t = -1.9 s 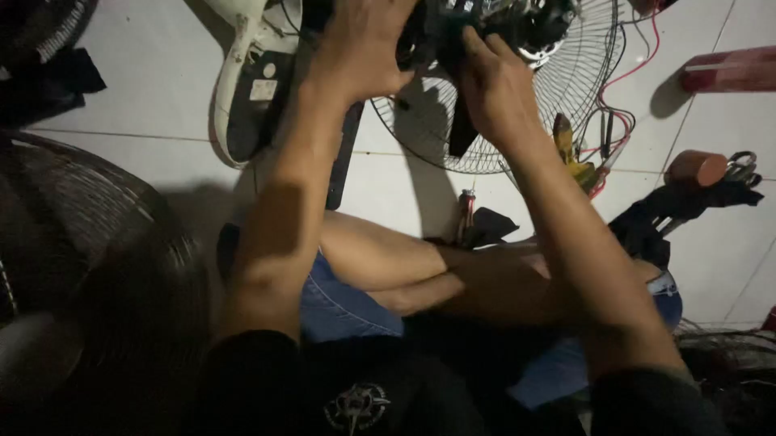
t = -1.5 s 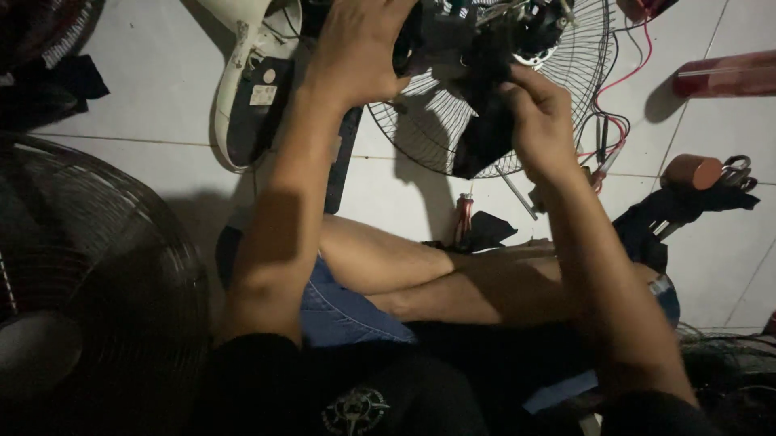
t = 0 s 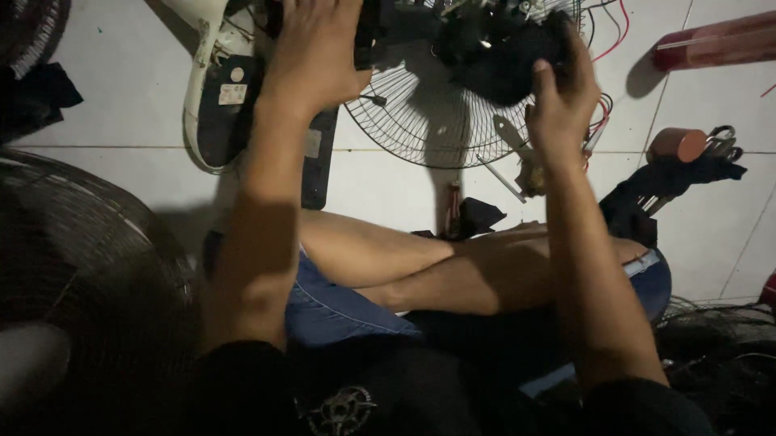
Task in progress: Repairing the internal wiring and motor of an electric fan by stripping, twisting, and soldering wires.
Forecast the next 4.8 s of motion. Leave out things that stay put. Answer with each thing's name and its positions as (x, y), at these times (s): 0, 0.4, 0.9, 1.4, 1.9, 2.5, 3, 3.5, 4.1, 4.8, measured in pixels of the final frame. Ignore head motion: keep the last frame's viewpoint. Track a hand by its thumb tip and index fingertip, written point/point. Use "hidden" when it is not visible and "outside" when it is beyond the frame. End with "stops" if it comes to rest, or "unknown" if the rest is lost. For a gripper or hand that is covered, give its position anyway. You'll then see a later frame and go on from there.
black cloth rag: (507, 68) (475, 57) (462, 59) (460, 68) (536, 61) (462, 120) (466, 123) (457, 102) (443, 110) (440, 117)
right hand: (533, 69)/(555, 22) (487, 65)/(506, 32) (470, 75)/(499, 33) (453, 58)/(460, 43) (536, 76)/(535, 39) (502, 125)/(477, 100) (487, 102)/(481, 115) (464, 105)/(456, 81) (458, 91)/(461, 61) (451, 96)/(457, 71)

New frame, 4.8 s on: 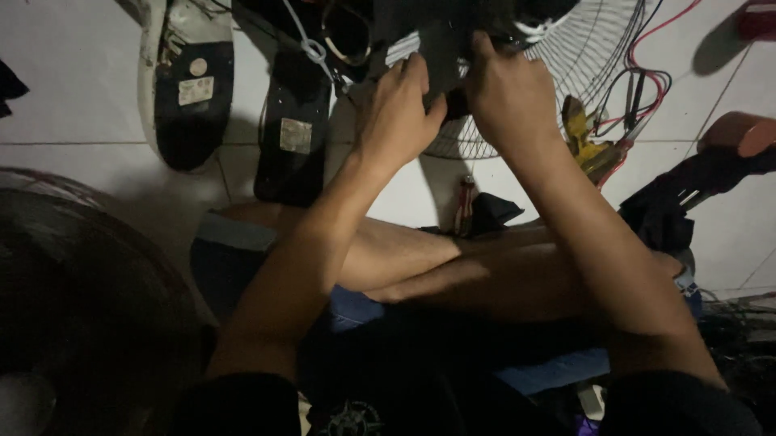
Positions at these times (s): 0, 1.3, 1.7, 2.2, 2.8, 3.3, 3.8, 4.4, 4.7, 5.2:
black cloth rag: (456, 102) (498, 118) (497, 115) (477, 106) (486, 90) (452, 101) (431, 125) (454, 143) stops
red-handled knife: (622, 148) (622, 148) (622, 148) (622, 148) (622, 148) (622, 148) (638, 138) (660, 123) (712, 111) (720, 54)
left hand: (437, 95)/(424, 81) (466, 100)/(491, 80) (472, 94)/(479, 84) (462, 97)/(468, 85) (462, 123)/(467, 87) (421, 108)/(430, 84) (398, 134)/(400, 120) (447, 101)/(455, 81) (444, 104)/(457, 76) (458, 101)/(470, 62)
right hand: (472, 75)/(483, 41) (529, 122)/(507, 125) (527, 109)/(505, 85) (469, 120)/(482, 79) (548, 100)/(556, 82) (552, 155)/(552, 148) (595, 146)/(603, 117) (632, 129)/(641, 148) (730, 102)/(737, 99) (761, 79)/(765, 62)

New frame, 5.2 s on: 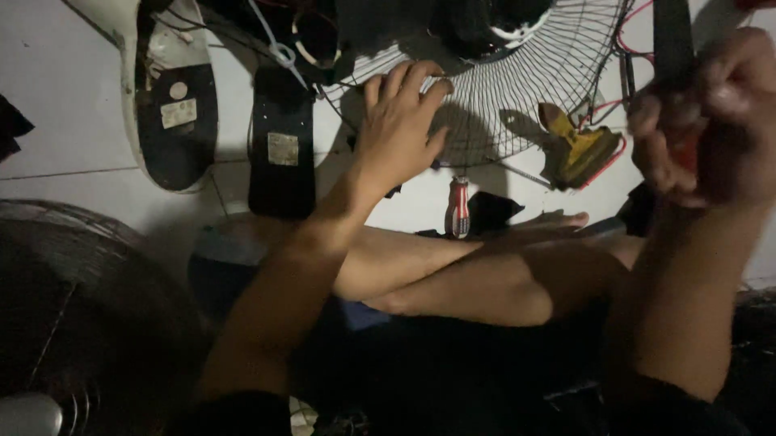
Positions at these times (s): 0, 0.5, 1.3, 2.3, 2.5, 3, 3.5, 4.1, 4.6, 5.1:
red-handled knife: (674, 79) (662, 19) (590, 22) hidden hidden hidden hidden hidden hidden hidden
right hand: (720, 99)/(721, 84) (731, 9)/(673, 14) (595, 12)/(608, 6) (604, 51)/(590, 49) (592, 56)/(590, 53) (591, 31)/(599, 29) (585, 13)/(582, 20) (586, 20)/(592, 21) (574, 12)/outside (586, 17)/outside

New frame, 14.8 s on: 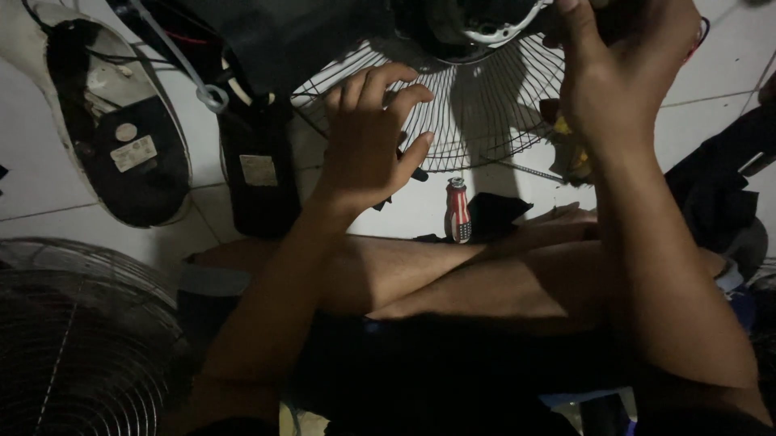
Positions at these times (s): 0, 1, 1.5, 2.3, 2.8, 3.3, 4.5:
right hand: outside outside outside outside outside (578, 6)/outside (573, 1)/outside

